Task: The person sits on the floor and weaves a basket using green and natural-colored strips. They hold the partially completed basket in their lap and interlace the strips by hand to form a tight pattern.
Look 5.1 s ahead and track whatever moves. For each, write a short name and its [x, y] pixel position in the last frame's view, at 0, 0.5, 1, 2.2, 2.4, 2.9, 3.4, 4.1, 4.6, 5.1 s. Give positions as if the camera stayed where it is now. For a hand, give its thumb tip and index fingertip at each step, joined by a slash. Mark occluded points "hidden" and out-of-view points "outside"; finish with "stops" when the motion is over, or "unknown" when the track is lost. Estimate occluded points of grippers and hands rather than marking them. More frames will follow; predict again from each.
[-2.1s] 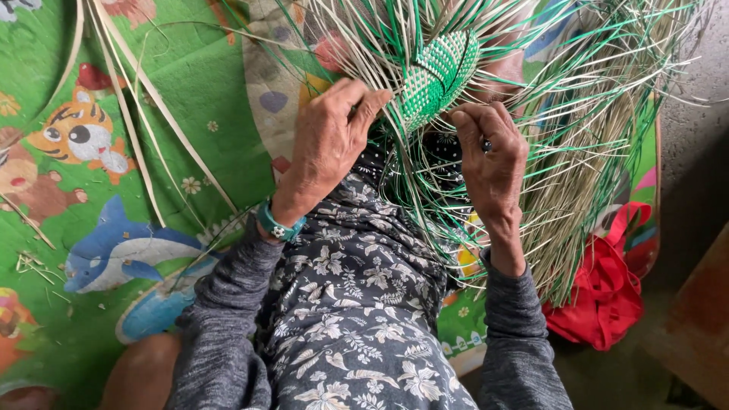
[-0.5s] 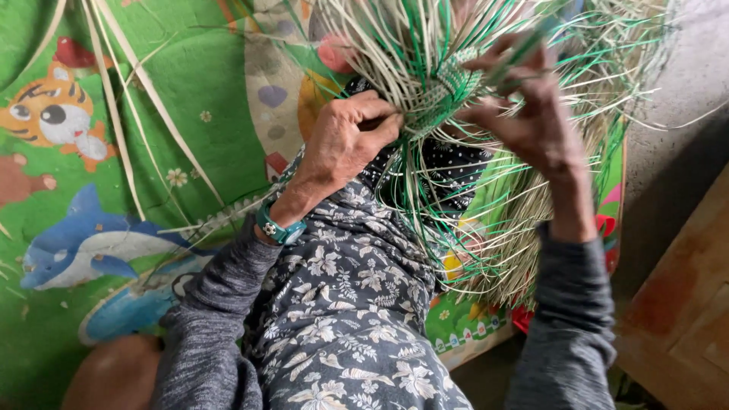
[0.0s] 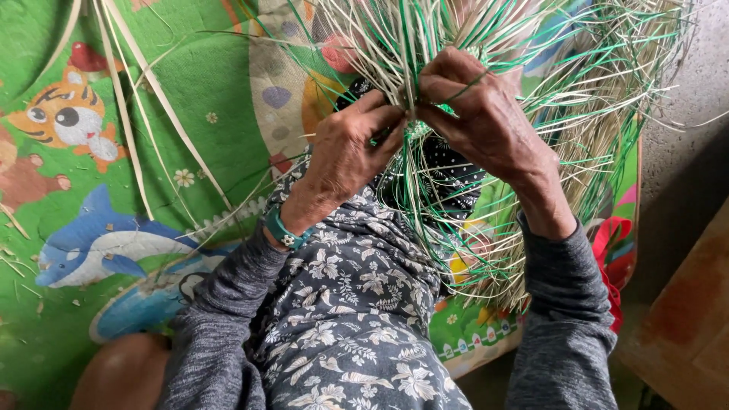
left hand: [410, 121]/[405, 122] [397, 119]/[405, 113] [407, 126]/[413, 119] [400, 127]/[399, 131] [399, 125]/[400, 130] [400, 129]/[397, 135] [403, 131]/[409, 113] [407, 132]/[406, 131] [407, 123]/[402, 123] [403, 134]/[410, 128]
right hand: [413, 109]/[422, 105] [404, 114]/[410, 109] [406, 101]/[427, 108] [409, 108]/[420, 110] [413, 127]/[415, 121] [410, 102]/[411, 100] [403, 115]/[408, 95] [406, 112]/[407, 105] [424, 133]/[429, 125] [411, 131]/[417, 123]

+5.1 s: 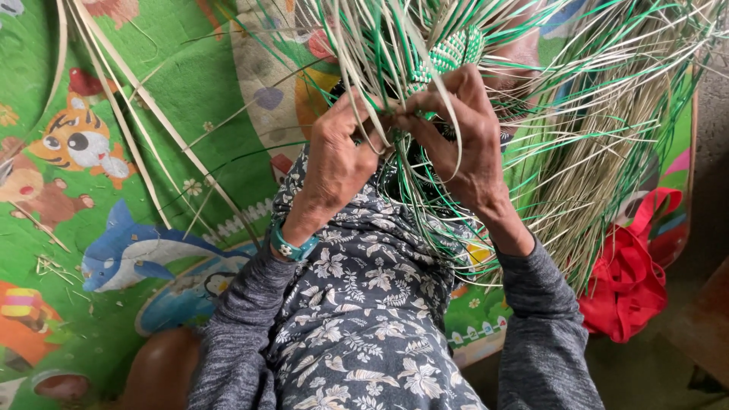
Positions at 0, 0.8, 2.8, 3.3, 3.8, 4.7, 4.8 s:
partly woven green and natural basket: [442, 64] [435, 80] [455, 85] [478, 76] [461, 60] [454, 74] [452, 73]
left hand: [392, 122]/[399, 114] [397, 116]/[398, 115] [418, 108]/[401, 126] [426, 115]/[418, 129] [411, 95]/[394, 95] [401, 78]/[373, 109] [394, 76]/[356, 114]
right hand: [400, 119]/[406, 108] [400, 94]/[414, 49] [706, 231]/[706, 183] [421, 194]/[430, 141] [424, 119]/[423, 84] [517, 54]/[510, 75] [548, 45]/[539, 50]

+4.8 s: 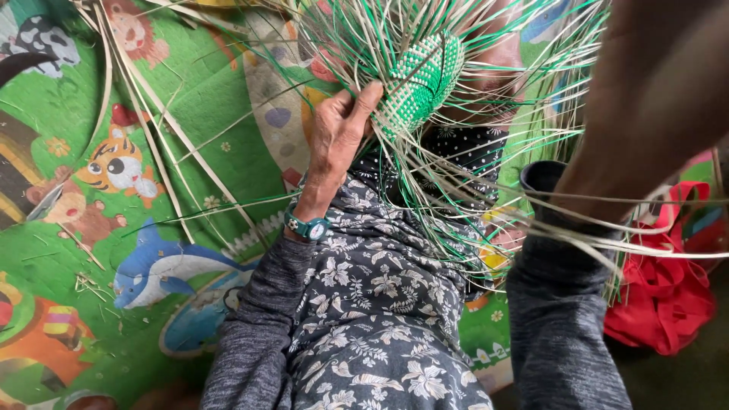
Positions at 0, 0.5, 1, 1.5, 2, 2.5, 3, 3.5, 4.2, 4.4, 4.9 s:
partly woven green and natural basket: [421, 80] [424, 63] [423, 67] [427, 69] [425, 78] [425, 77] [421, 78] [416, 79] [415, 87] [418, 81] [418, 81]
left hand: [376, 90]/[347, 125] [358, 125]/[357, 116] [376, 117]/[376, 119] [385, 120]/[383, 128] [381, 122]/[379, 131] [386, 120]/[375, 129] [377, 118]/[384, 116] [385, 130]/[389, 130] [382, 140]/[380, 128] [379, 136]/[380, 135] [379, 132]/[379, 126]
right hand: [493, 45]/[486, 50] [379, 127]/[371, 107] [419, 117]/[399, 115] [402, 133]/[397, 106] [398, 117]/[386, 91] [386, 103]/[383, 111] [383, 101]/[388, 112] [379, 110]/[376, 108] [378, 115]/[378, 107] [383, 127]/[378, 119] [394, 133]/[388, 126]

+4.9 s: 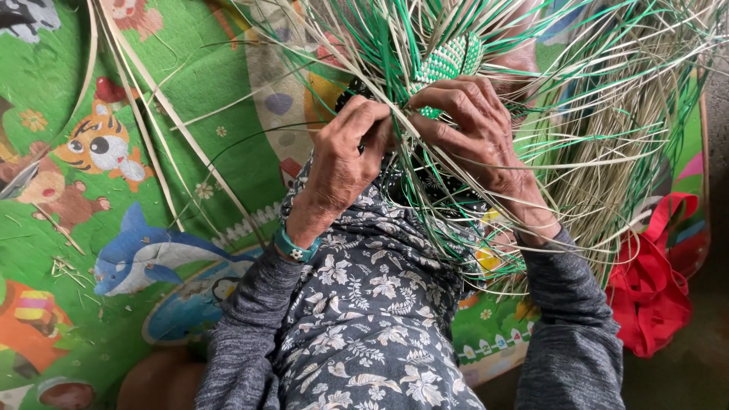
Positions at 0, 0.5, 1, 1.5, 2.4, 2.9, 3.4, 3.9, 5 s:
partly woven green and natural basket: [442, 71] [449, 74] [442, 71] [450, 75] [445, 77] [479, 73] [477, 74] [472, 86] [487, 77]
left hand: [394, 123]/[395, 116] [398, 132]/[396, 128] [385, 112]/[384, 114] [393, 117]/[382, 127] [389, 120]/[381, 124] [385, 116]/[373, 120] [394, 108]/[389, 111] [393, 100]/[383, 106] [394, 91]/[386, 88]
right hand: [412, 125]/[406, 117] [386, 107]/[421, 91] [397, 119]/[399, 115] [390, 102]/[395, 96] [403, 111]/[394, 98] [382, 101]/[387, 90] [399, 98]/[398, 87] [396, 162]/[422, 123] [405, 141]/[410, 132]

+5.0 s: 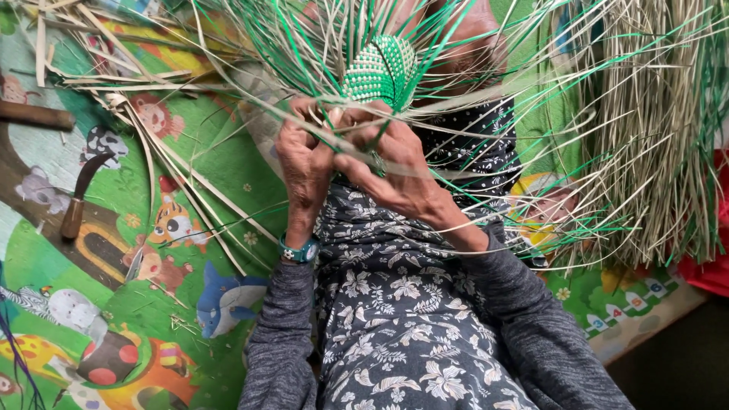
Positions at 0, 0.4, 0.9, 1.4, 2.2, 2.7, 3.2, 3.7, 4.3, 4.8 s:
partly woven green and natural basket: [378, 77] [386, 83] [385, 77] [370, 85] [557, 81] [401, 130] [386, 140] [369, 131] [360, 146] [377, 127]
left hand: [334, 115]/[327, 114] [246, 37]/[244, 38] [184, 10]/[191, 32] [112, 72]/[170, 88] [312, 91]/[345, 63] [268, 60]/[280, 38] [363, 170]/[348, 150] [344, 152]/[343, 137] [362, 158]/[361, 162] [370, 156]/[365, 154]
right hand: [337, 160]/[342, 149] [440, 174]/[450, 166] [664, 187]/outside [417, 219]/[498, 123] [630, 151]/[633, 90] [472, 206]/[427, 149] [395, 208]/[398, 161] outside [319, 95]/[334, 44] outside

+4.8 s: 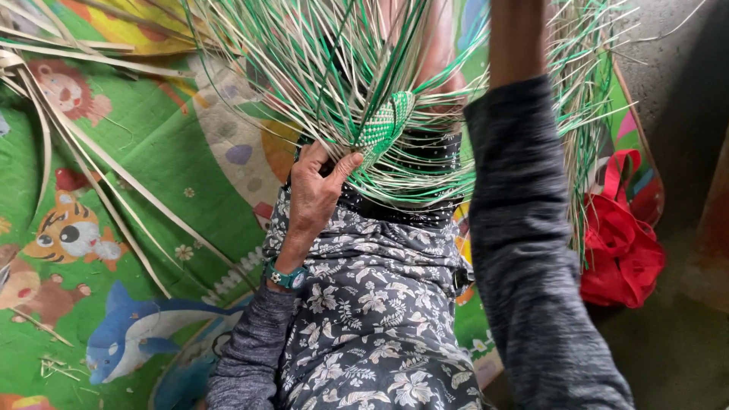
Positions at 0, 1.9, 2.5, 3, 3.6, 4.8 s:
partly woven green and natural basket: [380, 130] [368, 110] [354, 106] [368, 104] [361, 111] [367, 127]
left hand: [365, 156]/[356, 155] [349, 135]/[349, 123] [336, 132]/[334, 142] [346, 133]/[367, 130] [335, 142]/[304, 137] [329, 130]/[318, 158]
right hand: [401, 18]/[395, 9] [549, 100]/[522, 88] [361, 129]/[343, 116] [383, 134]/[376, 124] [347, 143]/[330, 129] [271, 278]/[273, 267]

